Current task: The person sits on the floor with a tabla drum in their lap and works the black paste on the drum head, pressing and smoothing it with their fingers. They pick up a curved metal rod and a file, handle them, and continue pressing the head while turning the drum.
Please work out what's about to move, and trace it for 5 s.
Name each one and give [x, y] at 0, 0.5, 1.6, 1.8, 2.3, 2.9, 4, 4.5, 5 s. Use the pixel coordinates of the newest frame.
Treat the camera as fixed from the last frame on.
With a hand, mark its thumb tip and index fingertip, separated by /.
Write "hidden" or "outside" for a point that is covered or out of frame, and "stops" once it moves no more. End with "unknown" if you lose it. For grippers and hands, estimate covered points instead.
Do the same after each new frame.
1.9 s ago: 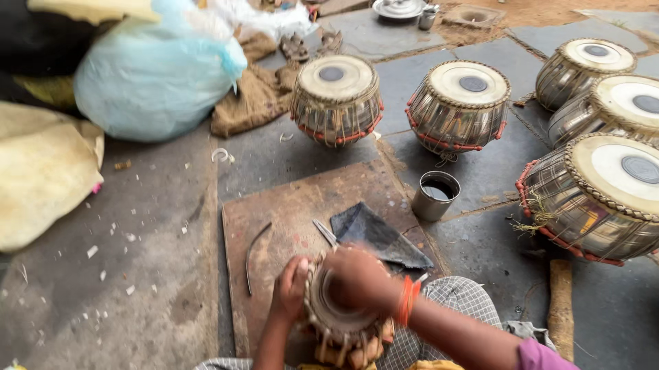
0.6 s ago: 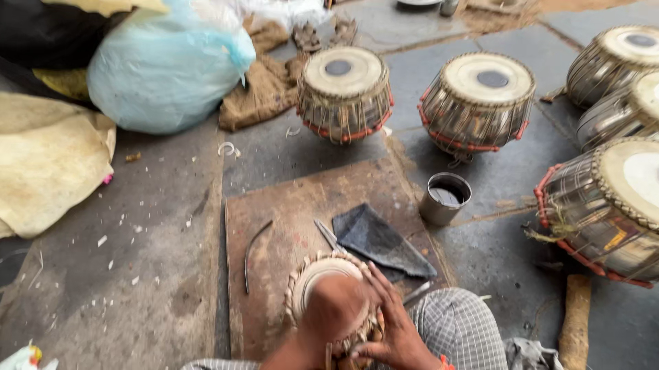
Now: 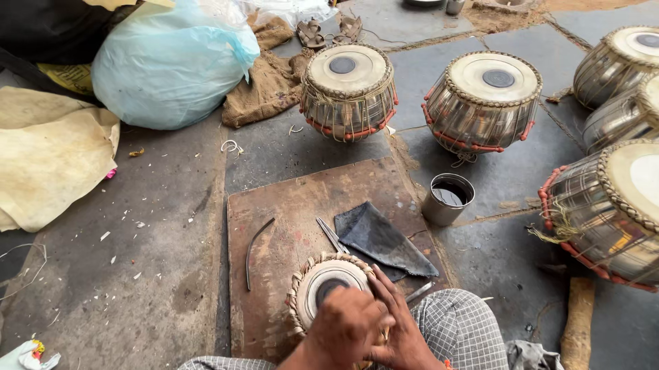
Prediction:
small wooden tabla drum: [332, 300] [335, 307] [323, 291] [329, 298] [326, 294] [328, 292] [333, 301] [324, 282] [330, 296]
left hand: [370, 292]/[364, 289] [345, 260]/[339, 259] [357, 274]/[350, 272] [344, 253]/[337, 253] [369, 265]/[361, 264] [380, 271]/[371, 270] [361, 247]/[352, 250] [365, 259]/[360, 260] [354, 246]/[344, 252]
right hand: [356, 357]/[372, 276] [353, 355]/[372, 273] [339, 340]/[362, 261] [340, 343]/[360, 264] [346, 342]/[372, 263] [349, 340]/[365, 273] [345, 339]/[372, 259] [341, 333]/[368, 258] [340, 332]/[370, 254]

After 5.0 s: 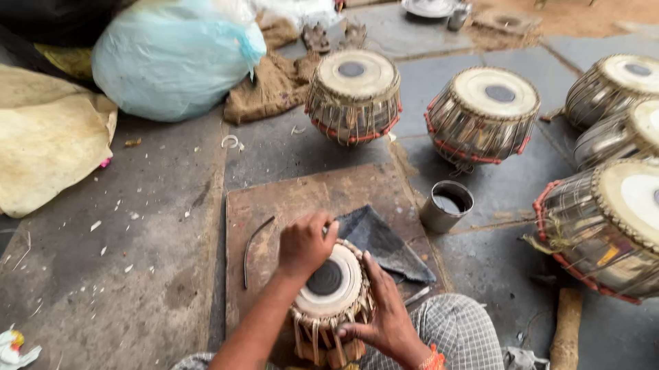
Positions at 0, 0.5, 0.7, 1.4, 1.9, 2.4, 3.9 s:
small wooden tabla drum: [329, 296] [321, 283] [327, 294] [329, 296] [316, 284] [323, 293] [317, 285]

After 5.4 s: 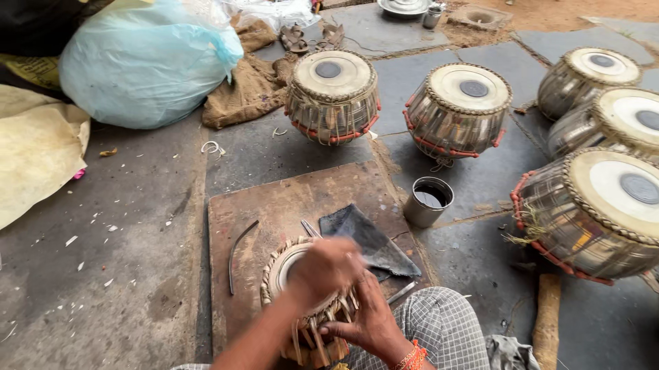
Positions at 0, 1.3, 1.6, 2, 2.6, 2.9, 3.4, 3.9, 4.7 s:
small wooden tabla drum: [307, 293] [322, 309] [330, 311] [333, 305] [341, 313] [336, 312] [333, 307] [336, 303] [336, 321]
left hand: [332, 235]/[329, 238] [356, 263]/[349, 267] [338, 240]/[334, 223] [311, 249]/[323, 240] [319, 257]/[329, 254] [306, 259]/[303, 258] [305, 261]/[310, 262] [311, 262]/[320, 258] [307, 266]/[315, 267]
right hand: [321, 334]/[352, 257] [295, 364]/[294, 334] [337, 303]/[344, 281] [324, 291]/[331, 276] [329, 299]/[333, 287] [313, 307]/[318, 293] [309, 299]/[317, 289] [310, 341]/[309, 329] [322, 314]/[327, 300]

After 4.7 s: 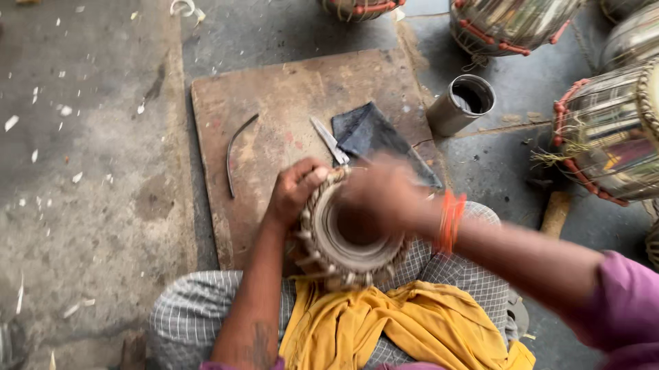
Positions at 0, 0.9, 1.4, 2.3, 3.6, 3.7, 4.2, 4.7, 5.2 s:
small wooden tabla drum: [352, 228] [356, 230] [356, 234] [338, 216] [361, 226] [361, 226] [364, 222] [362, 223] [351, 219]
left hand: [322, 171]/[329, 173] [334, 173]/[351, 165] [332, 176]/[345, 177] [303, 176]/[298, 179] [367, 289]/[346, 237] [347, 252]/[315, 199] [320, 216]/[314, 180] [320, 215]/[311, 184] [305, 211]/[284, 180]
right hand: [343, 222]/[347, 208] [354, 201]/[358, 186] [342, 226]/[342, 207] [409, 97]/[406, 104] [389, 185]/[381, 172] [408, 174]/[401, 159] [395, 293]/[384, 225] [393, 290]/[375, 220] [388, 286]/[387, 221]

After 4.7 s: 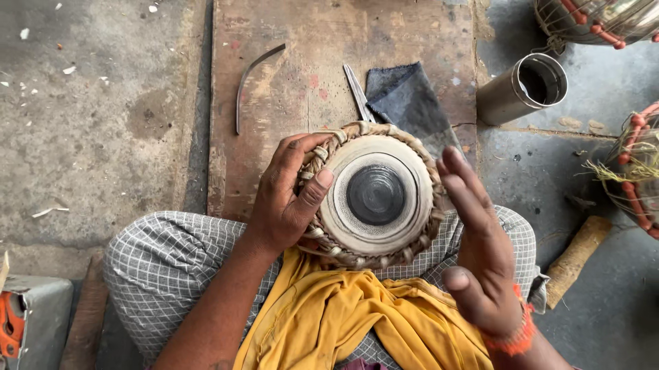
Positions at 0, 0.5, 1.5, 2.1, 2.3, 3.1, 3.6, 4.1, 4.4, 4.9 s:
small wooden tabla drum: [372, 196] [360, 188] [365, 189] [366, 190] [367, 190] [363, 191] [341, 202] [336, 203] [336, 200] [338, 197]
left hand: [326, 175]/[324, 139] [309, 166]/[294, 126] [317, 170]/[309, 128] [313, 178]/[309, 134] [314, 179]/[309, 136] [297, 158]/[302, 121] [360, 132]/[366, 132] [349, 132]/[357, 132] [352, 130]/[358, 124] [353, 130]/[360, 121]
right hand: [389, 281]/[388, 196] [383, 275]/[403, 201] [402, 267]/[402, 208] [383, 267]/[381, 198] [382, 277]/[380, 200] [408, 252]/[414, 169] [443, 154]/[441, 124] [446, 121]/[458, 115] [402, 152]/[422, 119] [391, 156]/[410, 134]

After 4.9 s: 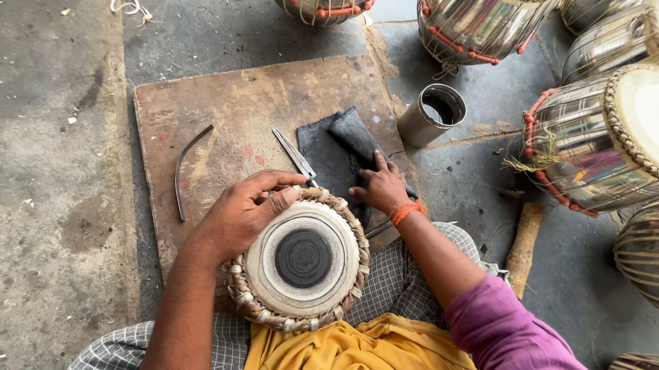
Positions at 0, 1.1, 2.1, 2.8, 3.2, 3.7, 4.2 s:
small wooden tabla drum: [300, 258] [310, 254] [325, 247] [323, 245] [318, 252] [322, 252] [316, 255]
left hand: [296, 193]/[302, 180] [296, 188]/[288, 176] [329, 178]/[338, 169] [327, 175]/[336, 167] [325, 181]/[334, 173] [322, 182]/[330, 174] [320, 182]/[328, 175]
right hand: [346, 193]/[358, 167] [414, 159]/[396, 165] [342, 305]/[326, 233] [347, 331]/[328, 253] [345, 325]/[326, 247] [338, 333]/[320, 254] [331, 314]/[320, 248]

